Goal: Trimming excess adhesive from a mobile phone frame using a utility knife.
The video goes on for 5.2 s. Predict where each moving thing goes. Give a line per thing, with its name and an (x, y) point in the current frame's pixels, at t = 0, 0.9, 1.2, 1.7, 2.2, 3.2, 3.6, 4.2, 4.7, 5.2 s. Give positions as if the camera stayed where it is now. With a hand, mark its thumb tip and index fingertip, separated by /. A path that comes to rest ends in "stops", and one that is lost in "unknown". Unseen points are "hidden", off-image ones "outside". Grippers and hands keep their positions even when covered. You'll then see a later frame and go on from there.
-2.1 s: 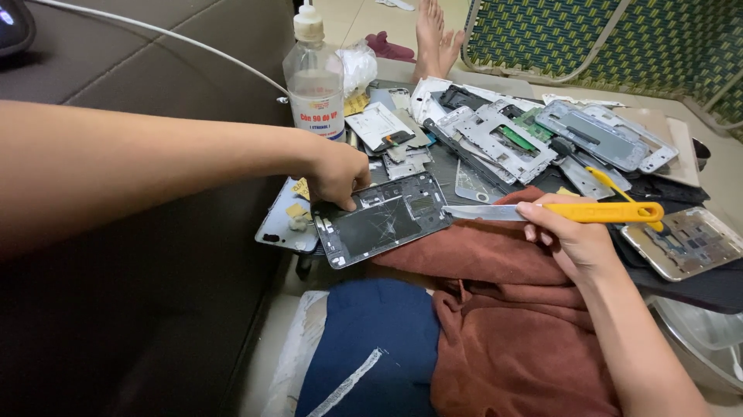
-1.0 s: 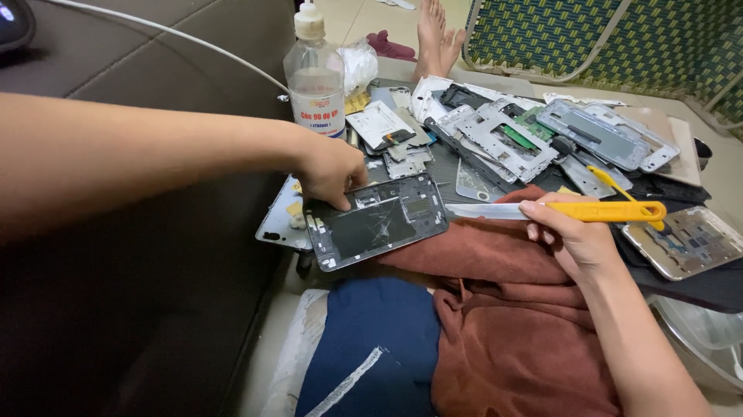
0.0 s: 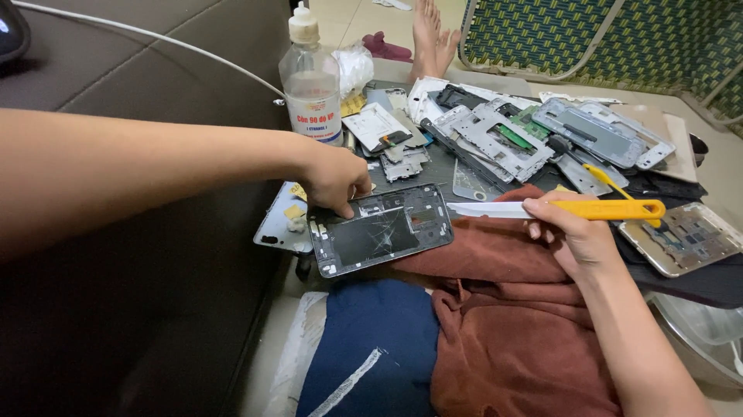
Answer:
yellow-handled utility knife: (556, 210) (558, 209) (560, 208) (558, 208) (557, 205) (528, 197) (530, 197) (527, 200) stops
left hand: (342, 214)/(346, 210) (345, 215)/(347, 211) (345, 210)/(340, 204) (351, 218)/(344, 213) (352, 217)/(349, 214) (359, 230)/(351, 227) (356, 229)/(349, 224) (355, 229)/(346, 225) (358, 225)/(353, 223) (361, 229)/(360, 220)
right hand: (537, 206)/(539, 207) (537, 206)/(542, 215) (542, 203)/(548, 210) (541, 203)/(542, 208) (539, 198)/(537, 203) (492, 192)/(495, 210) (499, 192)/(501, 212) (490, 195)/(493, 213) stops

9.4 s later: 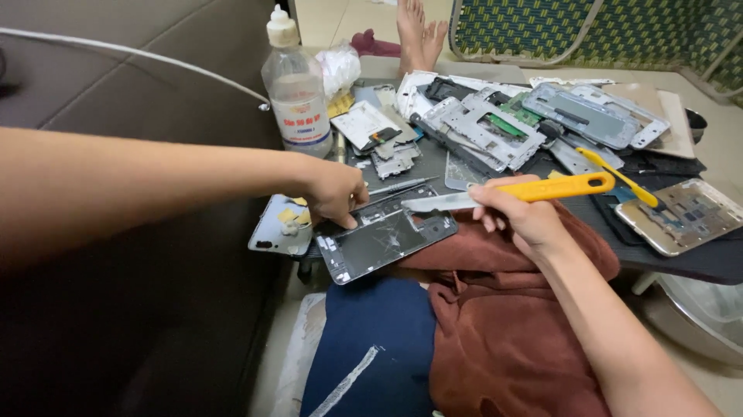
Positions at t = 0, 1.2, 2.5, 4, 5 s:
dark grey phone frame: (384, 234) (384, 234) (385, 234) (383, 233) (354, 229)
yellow-handled utility knife: (509, 193) (511, 193) (515, 192) (512, 194) (525, 186)
left hand: (350, 228)/(348, 218) (352, 229)/(354, 215) (350, 229)/(354, 214) (349, 228)/(349, 218) (323, 216)/(327, 203)
right hand: (472, 192)/(476, 209) (478, 187)/(481, 206) (480, 186)/(483, 205) (479, 186)/(482, 206) (505, 172)/(502, 197)

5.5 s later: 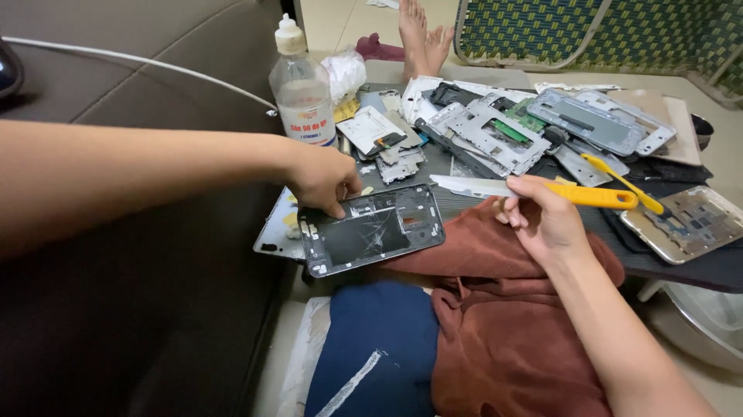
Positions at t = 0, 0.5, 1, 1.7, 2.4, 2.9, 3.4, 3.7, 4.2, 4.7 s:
dark grey phone frame: (371, 231) (375, 231) (375, 233) (376, 233) (375, 236) (385, 226) (386, 200) (413, 212) (414, 227) (407, 217)
yellow-handled utility knife: (534, 190) (526, 197) (521, 199) (520, 197) (518, 199) (542, 191) (548, 187) (555, 189) (553, 193) (550, 194)
left hand: (340, 216)/(345, 203) (341, 225)/(349, 205) (340, 229)/(345, 214) (341, 228)/(345, 214) (342, 229)/(344, 217) (352, 217)/(343, 206) (358, 185)/(352, 176) (383, 201)/(376, 191) (382, 224)/(376, 211) (378, 206)/(375, 197)
right hand: (515, 178)/(509, 199) (496, 187)/(497, 206) (484, 191)/(488, 211) (485, 191)/(489, 211) (481, 191)/(485, 212) (507, 182)/(508, 206) (520, 174)/(517, 197) (529, 174)/(522, 197) (518, 187)/(521, 204) (515, 186)/(517, 201)

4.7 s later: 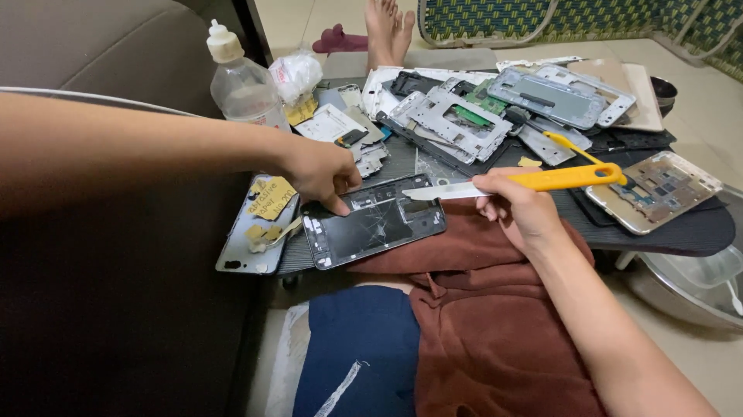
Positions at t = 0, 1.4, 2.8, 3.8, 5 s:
dark grey phone frame: (374, 221) (345, 237) (357, 234) (322, 236) (339, 229)
left hand: (342, 214)/(339, 204) (312, 225)/(307, 221) (329, 234)/(313, 228) (291, 228)/(281, 219) (307, 224)/(301, 217)
right hand: (478, 180)/(481, 194) (485, 172)/(487, 188) (463, 184)/(468, 204) (488, 173)/(488, 196) (483, 174)/(482, 199)

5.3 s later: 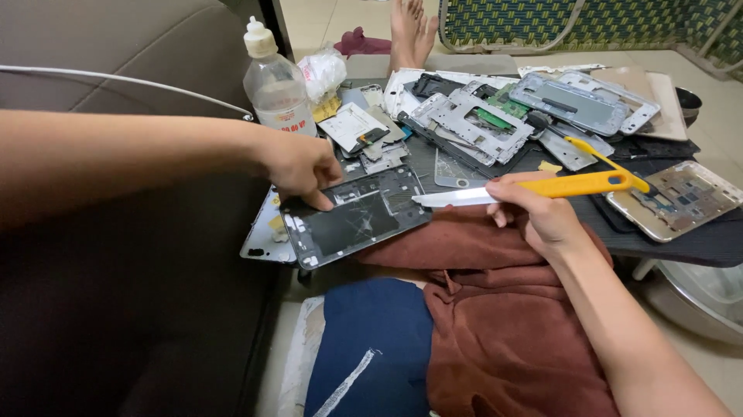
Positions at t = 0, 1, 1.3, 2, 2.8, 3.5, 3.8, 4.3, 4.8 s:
dark grey phone frame: (356, 217) (360, 220) (356, 225) (361, 222) (342, 208) (362, 219) (365, 226) (351, 232) (341, 227)
left hand: (328, 206)/(323, 204) (331, 206)/(328, 206) (325, 216)/(321, 212) (331, 217)/(323, 213) (310, 195)/(302, 193) (335, 215)/(329, 208) (337, 218)/(328, 217) (324, 222)/(322, 215) (309, 211)/(307, 208)

